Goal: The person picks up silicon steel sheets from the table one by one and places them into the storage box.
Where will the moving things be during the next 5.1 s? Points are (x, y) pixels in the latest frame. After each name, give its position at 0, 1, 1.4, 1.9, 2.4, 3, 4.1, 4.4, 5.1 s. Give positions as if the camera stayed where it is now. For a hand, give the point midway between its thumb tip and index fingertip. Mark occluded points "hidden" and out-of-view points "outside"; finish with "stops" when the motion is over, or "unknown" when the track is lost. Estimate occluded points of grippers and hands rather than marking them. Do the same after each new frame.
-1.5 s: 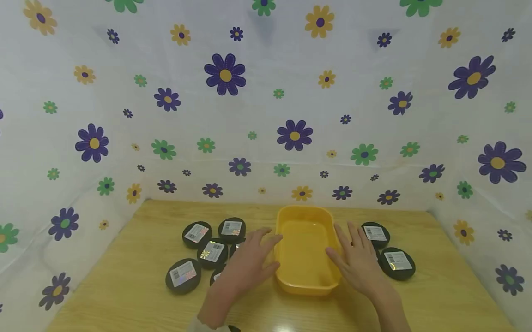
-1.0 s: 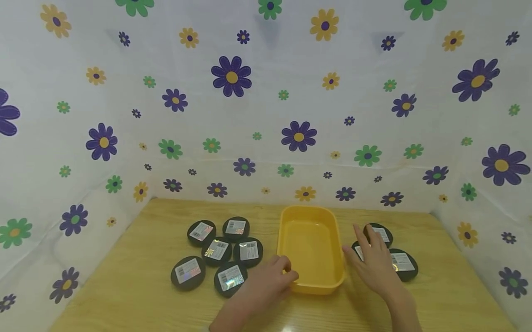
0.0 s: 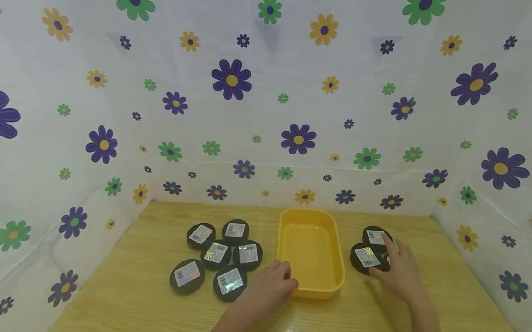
black round disc with label: (388, 263) (397, 266) (397, 266) (397, 265) (397, 263) (394, 258) (362, 245) (351, 244) (308, 261)
right hand: (361, 247) (381, 255) (381, 256) (381, 255) (380, 251) (376, 247) (347, 235) (334, 237) (295, 253)

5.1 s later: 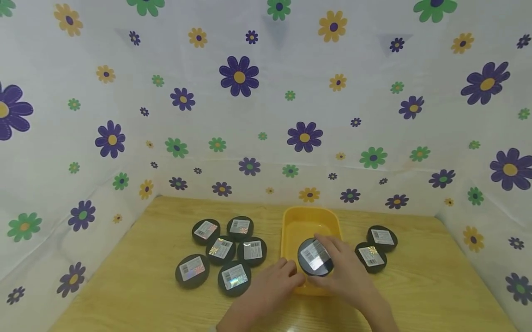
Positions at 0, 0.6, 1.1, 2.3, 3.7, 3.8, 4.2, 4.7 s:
black round disc with label: (316, 257) (312, 262) (312, 263) (306, 267) stops
right hand: (300, 250) (296, 256) (296, 254) (291, 259) (290, 261) (291, 260) (294, 255) (296, 252)

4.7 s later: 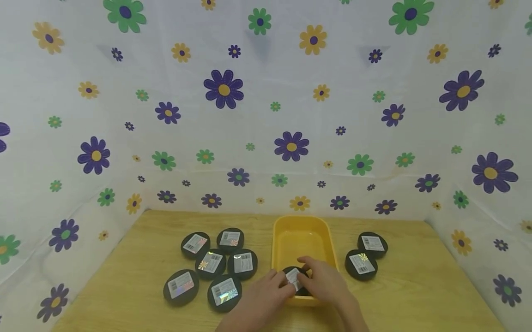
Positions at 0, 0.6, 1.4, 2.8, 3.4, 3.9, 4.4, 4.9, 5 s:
right hand: (286, 262) (288, 261) (291, 255) (331, 242) (346, 246) (356, 249) (360, 252) (352, 255) (351, 255)

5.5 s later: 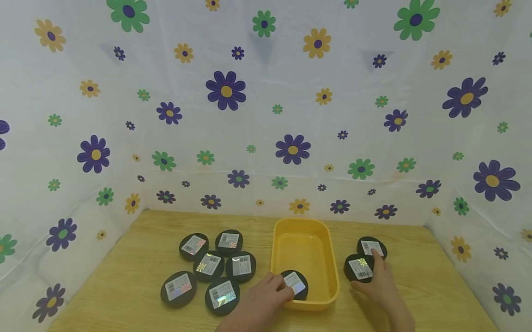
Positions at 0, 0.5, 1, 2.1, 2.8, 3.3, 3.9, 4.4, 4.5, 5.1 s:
black round disc with label: (360, 269) (360, 269) (360, 269) (360, 269) (359, 268) (359, 268) (359, 265) (361, 262) stops
right hand: (348, 260) (347, 260) (347, 260) (346, 260) (347, 259) (347, 258) (347, 256) (349, 252) stops

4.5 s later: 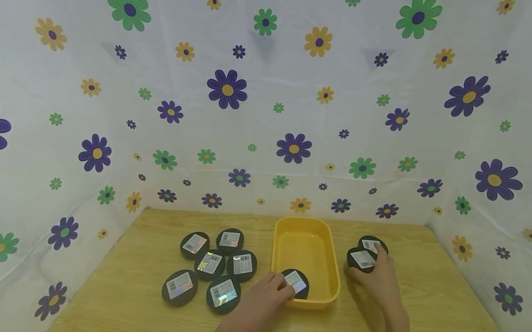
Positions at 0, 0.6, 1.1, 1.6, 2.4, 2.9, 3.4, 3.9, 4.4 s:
black round disc with label: (362, 261) (361, 258) (359, 257) (358, 257) (355, 256) (348, 254) (332, 256) (319, 262) (310, 273)
right hand: (350, 250) (348, 247) (347, 247) (345, 247) (341, 245) (336, 244) (320, 246) (307, 252) (296, 264)

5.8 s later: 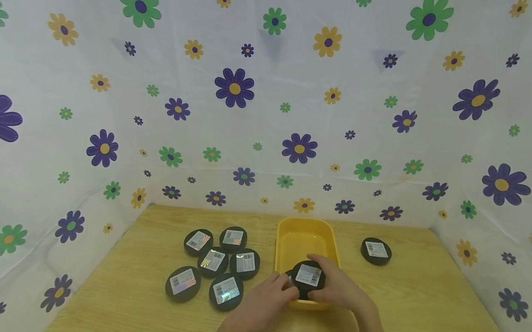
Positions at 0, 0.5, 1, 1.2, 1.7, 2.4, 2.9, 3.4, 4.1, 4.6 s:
black round disc with label: (308, 277) (305, 277) (305, 278) (303, 278) (302, 279) (299, 282) stops

